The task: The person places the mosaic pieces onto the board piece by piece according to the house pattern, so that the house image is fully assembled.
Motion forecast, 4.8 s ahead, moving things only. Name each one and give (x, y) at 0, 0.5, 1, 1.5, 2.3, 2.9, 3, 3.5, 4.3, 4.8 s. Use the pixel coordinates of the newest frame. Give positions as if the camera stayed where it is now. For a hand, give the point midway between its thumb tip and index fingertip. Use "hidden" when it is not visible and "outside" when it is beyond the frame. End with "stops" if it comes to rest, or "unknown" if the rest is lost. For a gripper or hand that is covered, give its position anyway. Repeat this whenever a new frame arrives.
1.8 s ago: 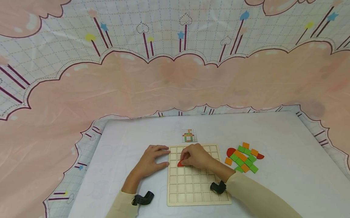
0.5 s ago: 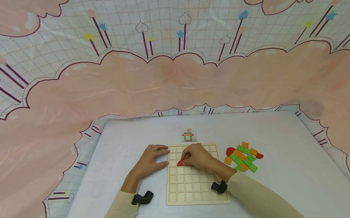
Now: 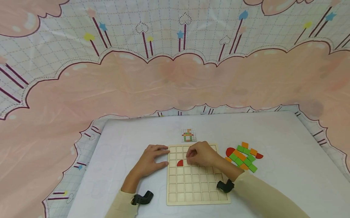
green square tile: (233, 157) (233, 157) (233, 157) (233, 157) (233, 157) (232, 155) (232, 155) (231, 154) (227, 152) (215, 155)
right hand: (182, 160) (192, 158) (206, 152) (218, 150) (226, 151) (226, 151) (227, 151) (225, 153) (222, 150) (209, 154)

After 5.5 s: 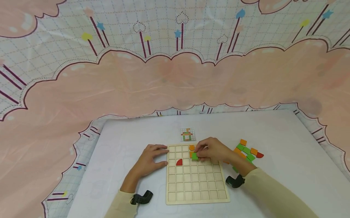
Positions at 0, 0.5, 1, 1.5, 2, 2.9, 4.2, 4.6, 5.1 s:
green square tile: (195, 156) (189, 160) (186, 162) stops
right hand: (190, 155) (184, 158) (181, 160) (181, 161) (182, 162) (183, 161) (208, 149) (219, 145) (232, 144)

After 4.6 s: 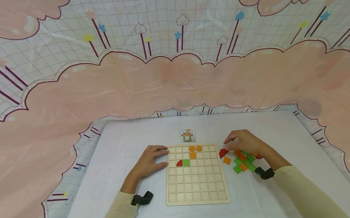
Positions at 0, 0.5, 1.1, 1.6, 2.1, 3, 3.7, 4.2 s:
green square tile: (241, 148) (241, 148) (240, 148) (240, 148) (241, 148) (228, 147) (213, 153) (204, 156)
right hand: (220, 146) (232, 145) (233, 147) (233, 147) (235, 147) (223, 147) (207, 151) (198, 154)

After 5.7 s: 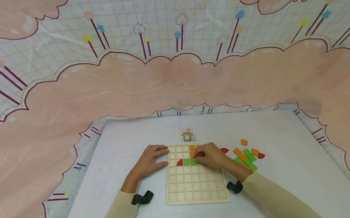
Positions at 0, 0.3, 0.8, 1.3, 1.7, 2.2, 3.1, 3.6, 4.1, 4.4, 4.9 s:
red quarter-circle tile: hidden hidden hidden hidden hidden hidden (222, 154) (222, 154) (222, 153) (220, 150) (213, 154)
right hand: (188, 160) (189, 161) (188, 162) (190, 162) (191, 161) (199, 154) (216, 152) (216, 154) (216, 154) (214, 151) (206, 154)

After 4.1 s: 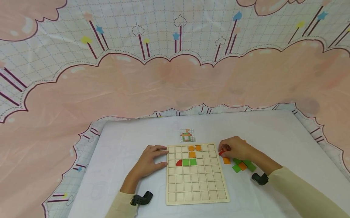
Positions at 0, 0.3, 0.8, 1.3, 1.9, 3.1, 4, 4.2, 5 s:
red quarter-circle tile: (221, 153) (219, 150) (212, 154) (203, 157) (200, 160) stops
right hand: (215, 154) (213, 151) (205, 154) (198, 156) (195, 160) (194, 161) (196, 162) (198, 162) (209, 155)

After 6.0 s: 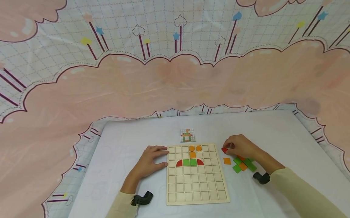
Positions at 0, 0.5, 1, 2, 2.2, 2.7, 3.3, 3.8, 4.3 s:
red quarter-circle tile: (225, 150) (225, 150) (215, 150) (191, 159) (188, 160) (179, 166) (174, 171) stops
right hand: (219, 151) (219, 151) (209, 151) (185, 159) (181, 160) (174, 165) (169, 169) stops

